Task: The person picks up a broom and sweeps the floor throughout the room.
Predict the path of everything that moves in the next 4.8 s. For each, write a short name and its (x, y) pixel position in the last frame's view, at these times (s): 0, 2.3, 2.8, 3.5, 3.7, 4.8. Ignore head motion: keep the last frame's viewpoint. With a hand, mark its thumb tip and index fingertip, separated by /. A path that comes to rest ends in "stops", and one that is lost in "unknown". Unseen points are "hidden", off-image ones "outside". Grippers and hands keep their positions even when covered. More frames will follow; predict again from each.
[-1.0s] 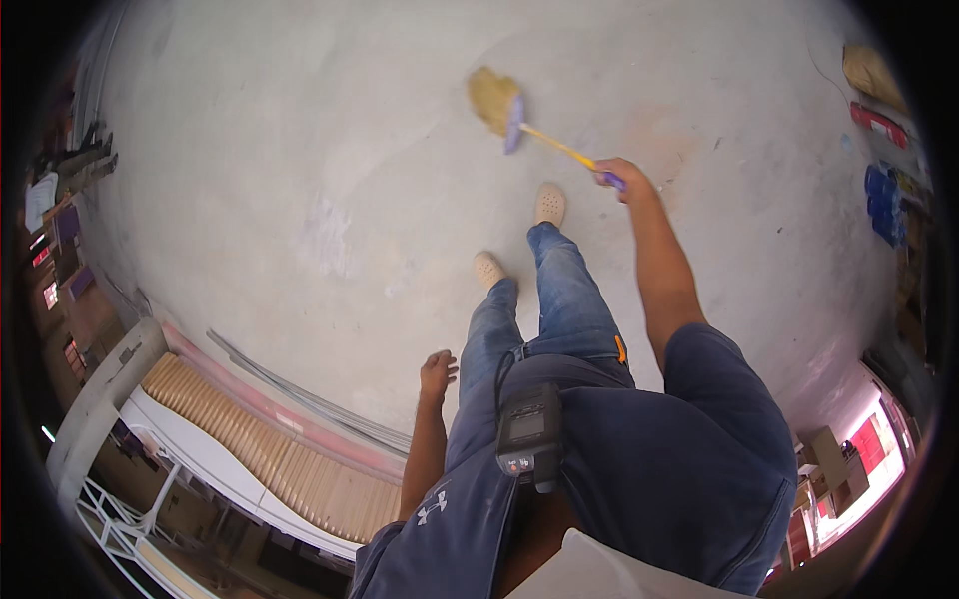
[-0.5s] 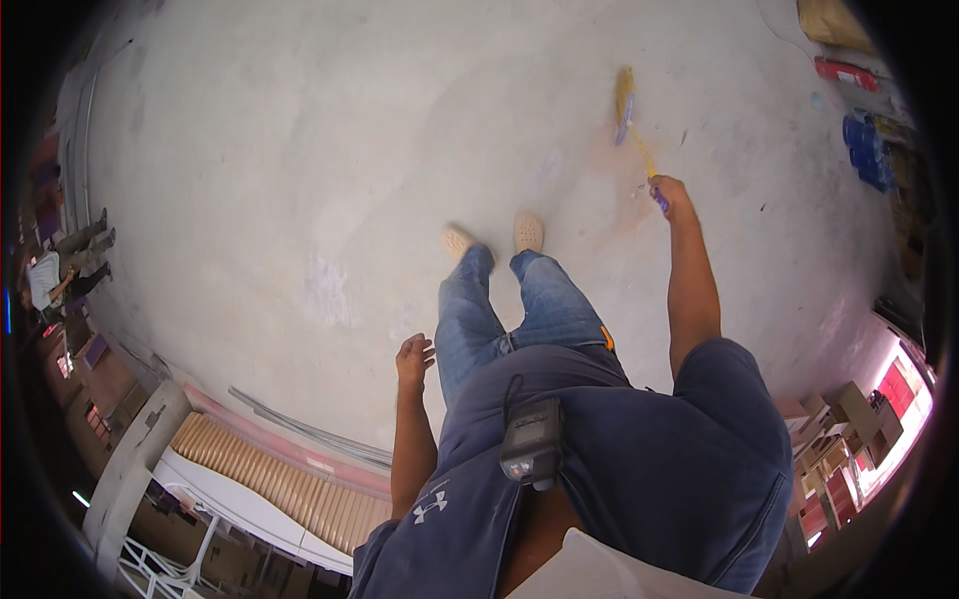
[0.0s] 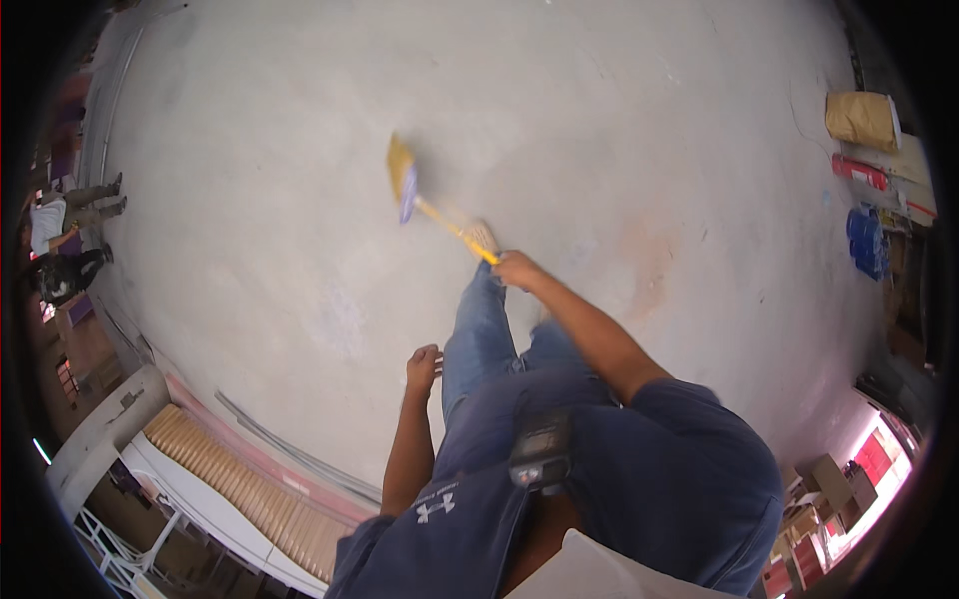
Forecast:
yellow-handled straw broom with purple head: (427, 210) (616, 79) outside (660, 8) outside outside
left hand: (435, 349)/(437, 349) (435, 120)/(431, 132) (383, 47)/(380, 61) outside/(437, 2) outside outside
right hand: (495, 271)/(499, 273) (637, 151)/(638, 164) (516, 4)/(516, 12) (660, 49)/(663, 53) outside/(633, 4) outside

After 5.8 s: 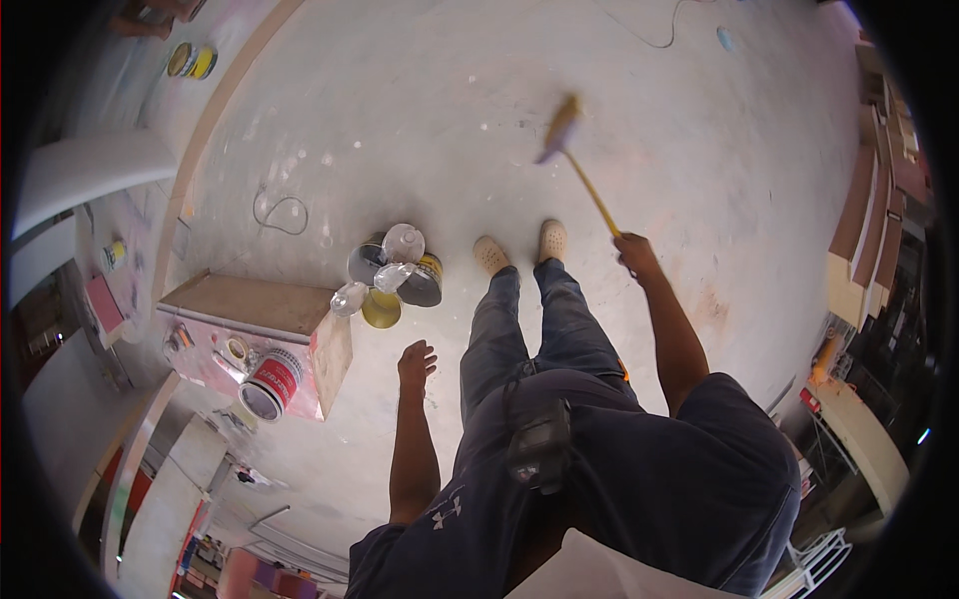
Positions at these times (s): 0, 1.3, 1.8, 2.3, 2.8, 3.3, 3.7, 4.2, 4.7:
yellow-handled straw broom with purple head: (574, 163) (697, 233) (566, 75) (685, 138) (690, 75) (676, 26) outside (711, 114) (727, 17)
left hand: (422, 345)/(424, 343) (480, 243)/(475, 246) (480, 195)/(470, 199) (463, 120)/(452, 129) (473, 100)/(463, 110) (515, 74)/(496, 86) (581, 27)/(564, 36) (563, 5)/(550, 13) outside
right hand: (612, 243)/(614, 245) (695, 281)/(695, 286) (580, 138)/(582, 132) (683, 181)/(680, 187) (689, 132)/(681, 133) (678, 64)/(674, 67) (678, 21)/(667, 22) (707, 148)/(704, 151) (723, 38)/(720, 38)

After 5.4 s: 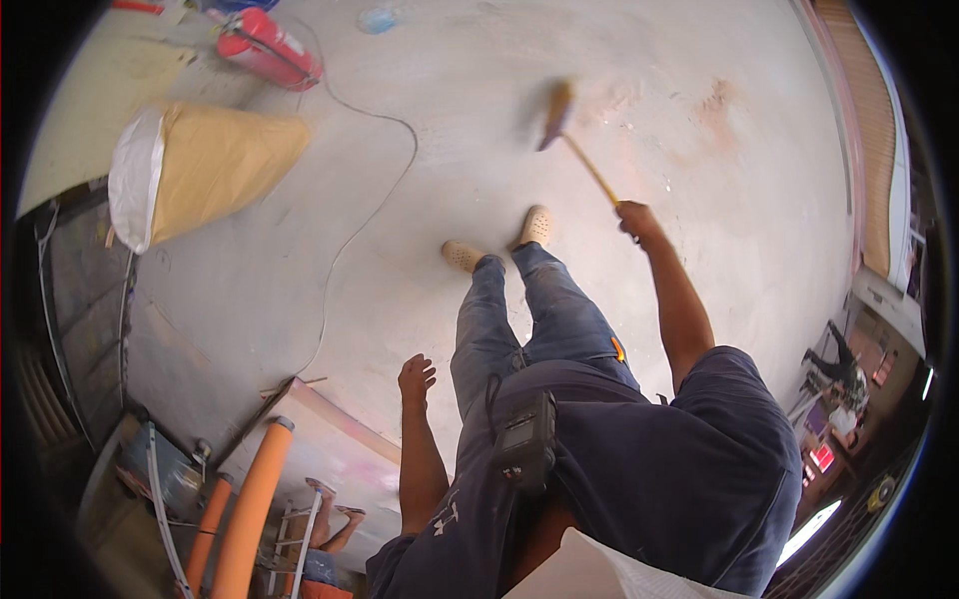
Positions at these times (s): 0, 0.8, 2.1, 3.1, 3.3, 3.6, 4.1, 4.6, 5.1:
yellow-handled straw broom with purple head: (574, 147) (610, 139) (676, 203) (668, 229) (649, 230) (632, 121) (638, 78) (722, 201) (687, 92)
left hand: (420, 361)/(420, 359) (455, 341)/(450, 341) (501, 91)/(485, 95) (523, 39)/(509, 44) (534, 35)/(518, 40) (529, 38)/(517, 43) (499, 26)/(486, 34) (577, 31)/(562, 36) (621, 53)/(605, 56)
right hand: (610, 219)/(612, 217) (652, 175)/(654, 182) (659, 219)/(653, 223) (641, 258)/(635, 261) (627, 243)/(618, 246) (602, 124)/(593, 132) (621, 120)/(618, 121) (705, 215)/(700, 219) (679, 127)/(674, 129)

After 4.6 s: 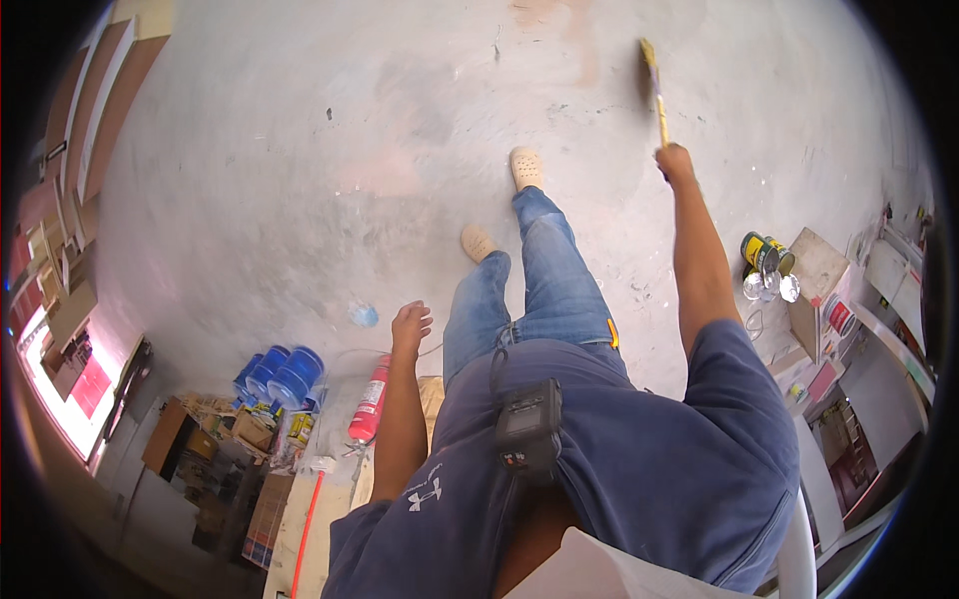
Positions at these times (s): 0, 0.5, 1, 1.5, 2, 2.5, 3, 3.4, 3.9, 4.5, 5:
yellow-handled straw broom with purple head: (659, 105) (500, 124) (667, 55) (576, 13) (473, 100) (616, 35) (518, 68) (440, 147) (629, 61) (452, 154) (595, 96)
left hand: (422, 302)/(424, 300) (447, 276)/(448, 276) (444, 269)/(446, 269) (449, 284)/(450, 286) (453, 282)/(457, 283) (438, 300)/(441, 298) (448, 281)/(453, 284) (448, 286)/(451, 288) (439, 289)/(443, 292) (434, 298)/(437, 296) (427, 309)/(430, 307)
right hand: (663, 154)/(664, 160) (546, 193)/(546, 184) (681, 123)/(686, 116) (590, 50)/(592, 55) (527, 148)/(522, 141) (648, 94)/(649, 96) (547, 121)/(554, 120) (532, 177)/(525, 161) (650, 108)/(652, 113) (518, 200)/(520, 186) (622, 165)/(622, 158)

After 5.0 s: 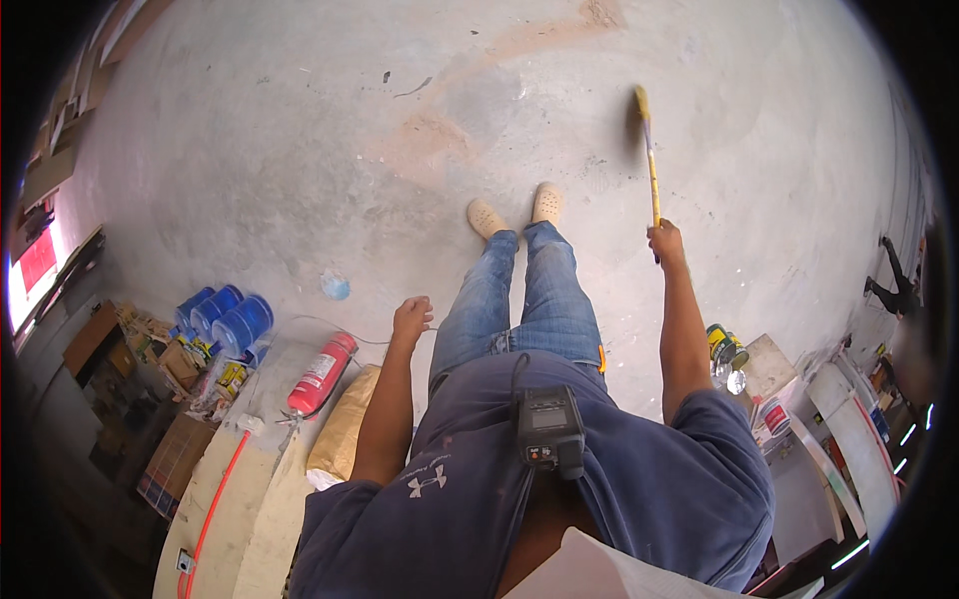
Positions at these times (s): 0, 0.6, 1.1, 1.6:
yellow-handled straw broom with purple head: (652, 165) (482, 169) (628, 61) (717, 37)
left hand: (427, 299)/(428, 298) (440, 308)/(442, 307) (435, 243)/(439, 250) (535, 157)/(533, 167)
right hand: (651, 232)/(651, 226) (536, 234)/(539, 240) (671, 157)/(669, 143) (719, 70)/(720, 75)

